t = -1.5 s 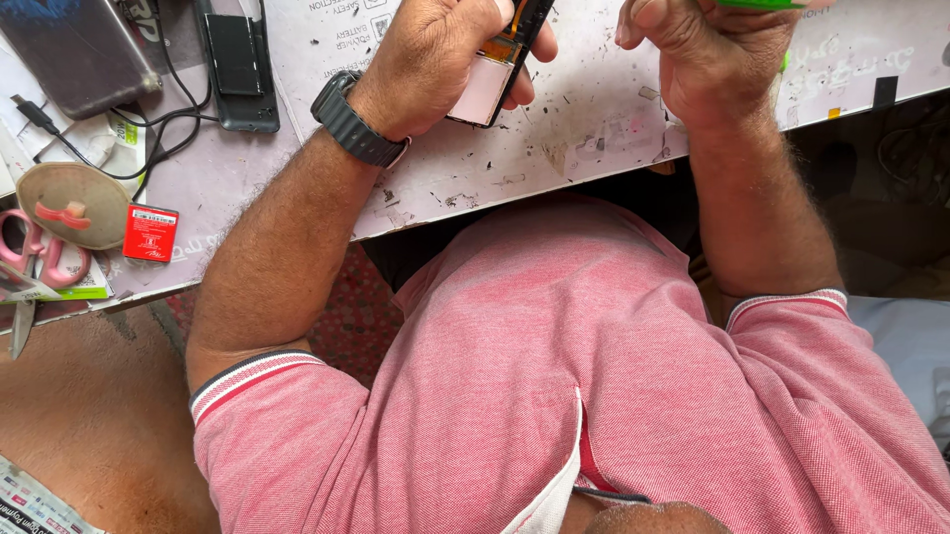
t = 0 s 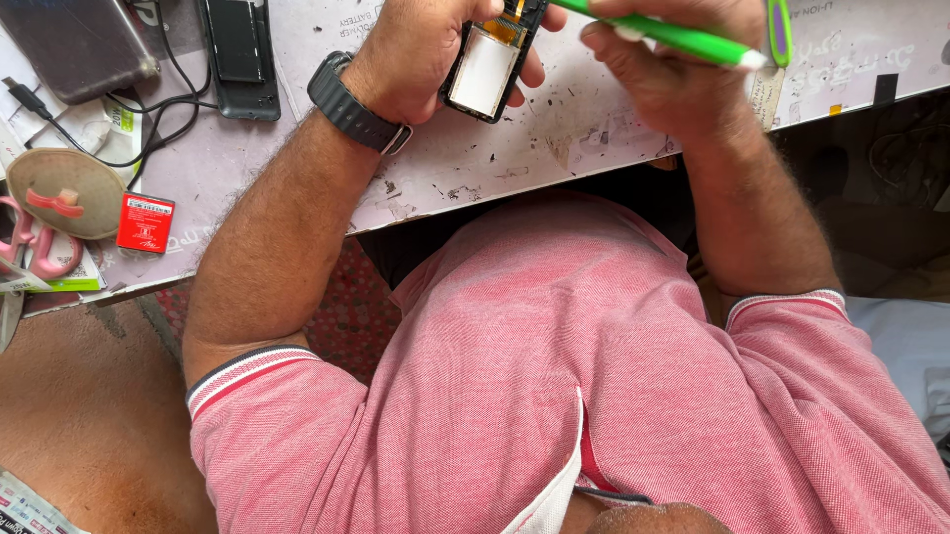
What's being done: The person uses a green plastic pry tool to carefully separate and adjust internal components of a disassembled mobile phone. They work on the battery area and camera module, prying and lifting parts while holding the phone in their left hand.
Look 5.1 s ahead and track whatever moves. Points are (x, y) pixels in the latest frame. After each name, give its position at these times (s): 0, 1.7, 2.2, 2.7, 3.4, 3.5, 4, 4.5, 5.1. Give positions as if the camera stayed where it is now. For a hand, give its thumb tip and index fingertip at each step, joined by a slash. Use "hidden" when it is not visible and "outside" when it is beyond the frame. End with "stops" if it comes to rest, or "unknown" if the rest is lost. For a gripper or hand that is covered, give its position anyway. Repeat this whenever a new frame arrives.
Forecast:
opened black mobile phone: (500, 37) hidden (489, 40) (495, 29) (491, 33) (492, 35) (503, 43) (504, 57) (505, 60)
green utility knife: (668, 34) (709, 165) (651, 73) (653, 57) (658, 61) (656, 59) (684, 44) (685, 18) (682, 27)
right hand: (594, 32)/(609, 9) (675, 147)/(682, 132) (617, 54)/(628, 16) (607, 50)/(630, 13) (595, 78)/(633, 18) (597, 75)/(635, 17) (624, 44)/(641, 16) (613, 33)/outside (585, 29)/outside

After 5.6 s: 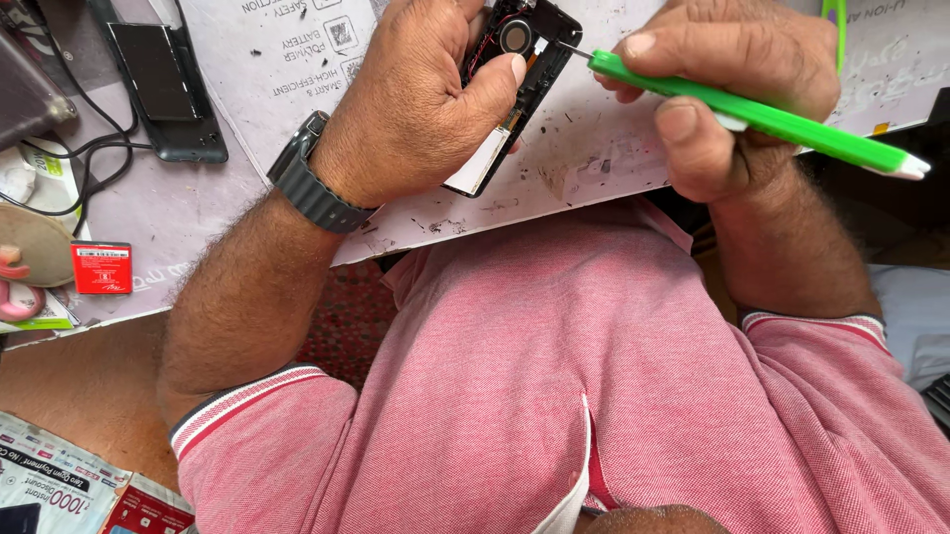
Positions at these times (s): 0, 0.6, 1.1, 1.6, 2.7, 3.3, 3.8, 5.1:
green utility knife: (750, 113) (723, 104) (713, 106) (715, 105) (710, 89) (742, 49) (754, 18) (728, 64)
left hand: (504, 66)/(524, 27) (508, 61)/(528, 13) (508, 57)/(531, 13) (507, 59)/(528, 8) (514, 55)/(506, 51) (512, 53)/(508, 47) (512, 51)/(517, 40) (510, 48)/(505, 52)
right hand: (639, 91)/(643, 52) (654, 90)/(627, 48) (662, 91)/(620, 48) (660, 89)/(619, 47) (651, 69)/(611, 46) (682, 50)/(634, 30) (696, 39)/(650, 23) (665, 50)/(624, 36)

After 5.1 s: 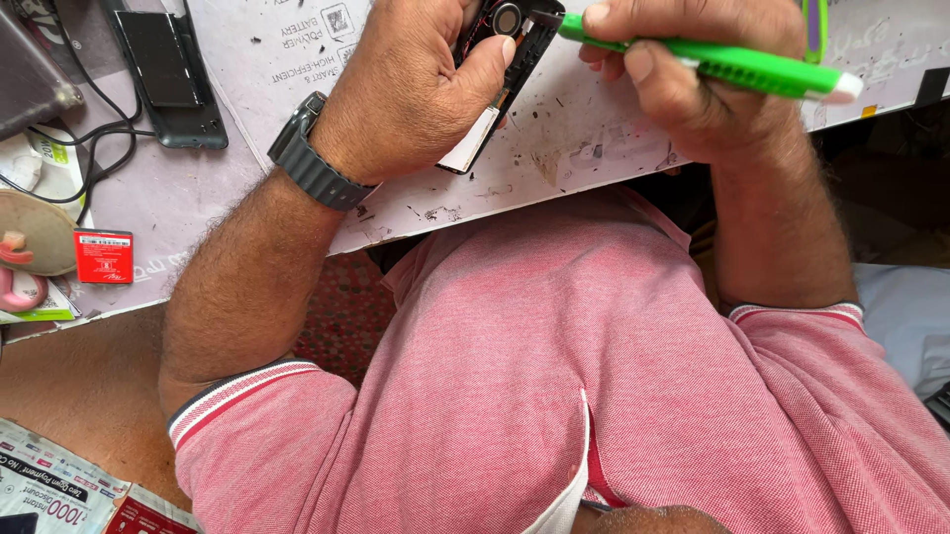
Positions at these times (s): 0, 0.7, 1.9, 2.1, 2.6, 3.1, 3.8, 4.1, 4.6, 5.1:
opened black mobile phone: (497, 76) (500, 72) (495, 70) (495, 71) (494, 74) (492, 74) (496, 71) (498, 71) (501, 73) (487, 58)
green utility knife: (705, 58) (717, 8) (746, 5) (745, 7) (742, 7) (741, 6) (755, 25) (780, 20) (707, 41) (644, 59)
left hand: (500, 47)/(495, 52) (507, 43)/(499, 51) (497, 41)/(497, 56) (497, 43)/(499, 54) (497, 42)/(492, 56) (498, 42)/(502, 52) (502, 39)/(512, 36) (500, 36)/(509, 35) (506, 41)/(519, 30) outside/(503, 42)
right hand: (647, 46)/(607, 33) (670, 11)/(641, 22) (704, 9)/(670, 16) (702, 4)/(669, 21) (699, 9)/(667, 20) (701, 5)/(674, 23) (648, 48)/(642, 27) (678, 40)/(680, 14) unknown

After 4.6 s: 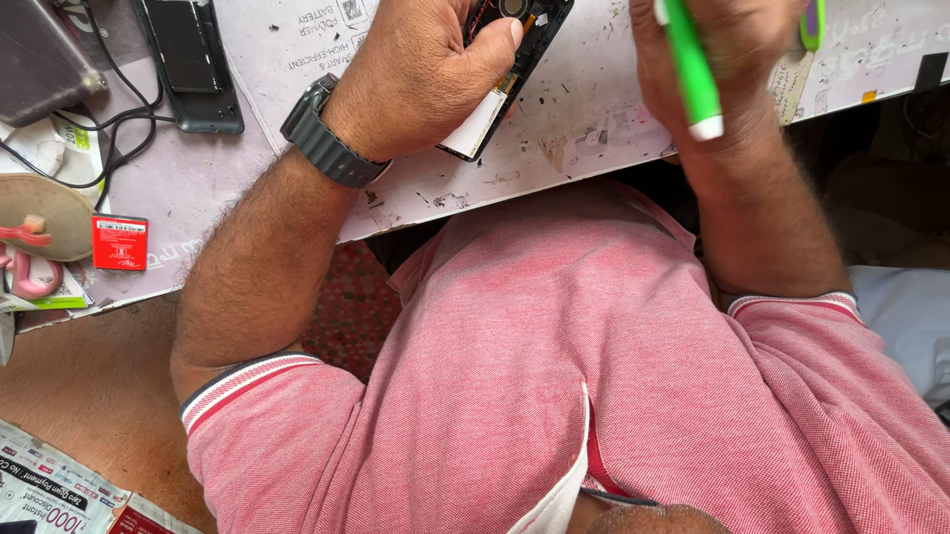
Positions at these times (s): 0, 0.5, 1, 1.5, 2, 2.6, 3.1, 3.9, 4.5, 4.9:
opened black mobile phone: (502, 64) (487, 48) (487, 49) (497, 67) (502, 70) (502, 71) (502, 69) (504, 62) stops
green utility knife: (698, 28) (638, 48) (792, 52) (731, 72) (703, 71) (700, 71) (692, 75) (680, 73) (719, 22) (701, 54)
left hand: (506, 33)/(518, 22) outside/(503, 33) (497, 1)/(494, 31) (509, 28)/(519, 30) (506, 39)/(510, 56) (510, 37)/(509, 56) (506, 40)/(512, 40) (515, 32)/(510, 32) (516, 33)/(514, 31) (512, 24)/(519, 20)

